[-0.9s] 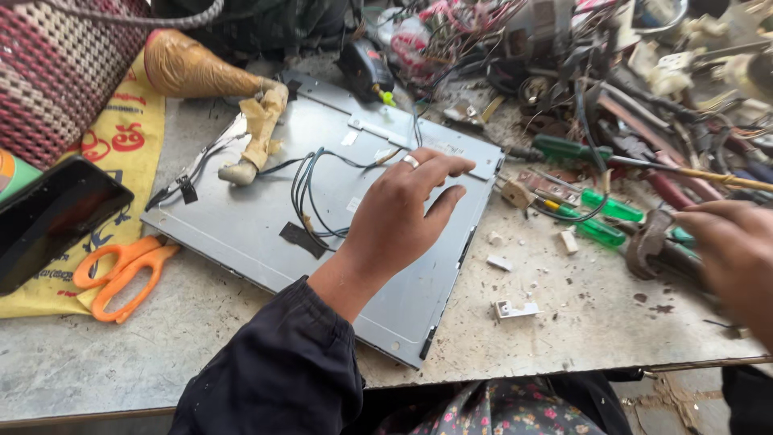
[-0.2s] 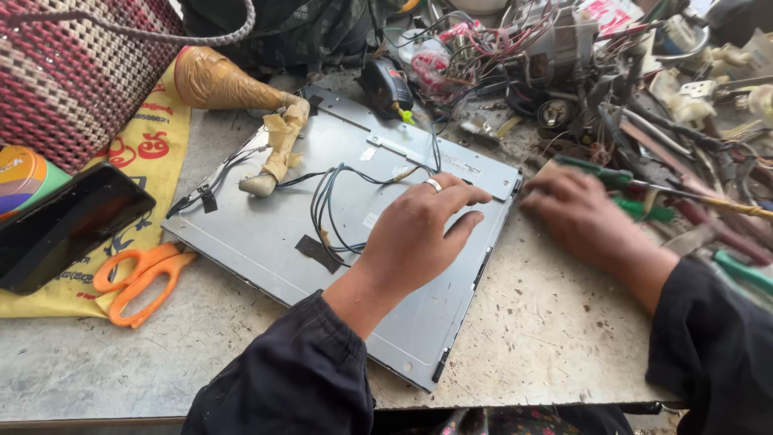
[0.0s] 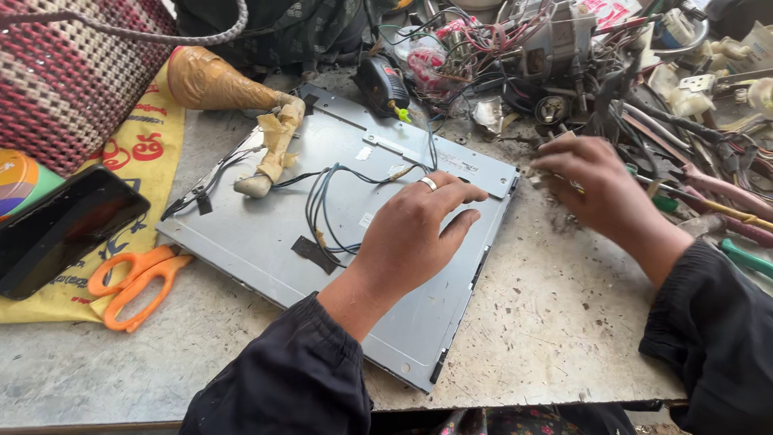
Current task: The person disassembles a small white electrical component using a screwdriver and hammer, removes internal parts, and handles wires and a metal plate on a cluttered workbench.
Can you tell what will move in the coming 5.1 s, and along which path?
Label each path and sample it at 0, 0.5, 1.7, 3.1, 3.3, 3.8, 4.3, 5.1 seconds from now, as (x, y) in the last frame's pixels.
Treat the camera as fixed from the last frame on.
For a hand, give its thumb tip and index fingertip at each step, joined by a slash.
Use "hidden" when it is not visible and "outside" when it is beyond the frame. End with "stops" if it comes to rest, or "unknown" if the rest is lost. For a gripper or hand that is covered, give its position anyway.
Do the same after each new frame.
beige electrical plug with dark cord: (530, 211) (530, 211) (512, 238) (507, 175) (546, 157) (563, 216) (583, 283) (583, 283)
looped blue-black wire: (330, 210) (330, 210) (330, 210) (330, 210) (330, 210) (362, 181) (406, 200) (529, 208)
left hand: (477, 214)/(480, 198) (461, 211)/(468, 196) (486, 255)/(513, 241) (450, 217)/(433, 165) (431, 228)/(400, 162) (336, 125)/(357, 120) (475, 235)/(493, 219) (483, 216)/(494, 234)
right hand: (549, 183)/(540, 167) (577, 185)/(576, 170) (522, 263)/(517, 226) (562, 222)/(555, 198) (608, 188)/(609, 168) (630, 187)/(629, 182) (570, 238)/(581, 170) (584, 209)/(567, 203)

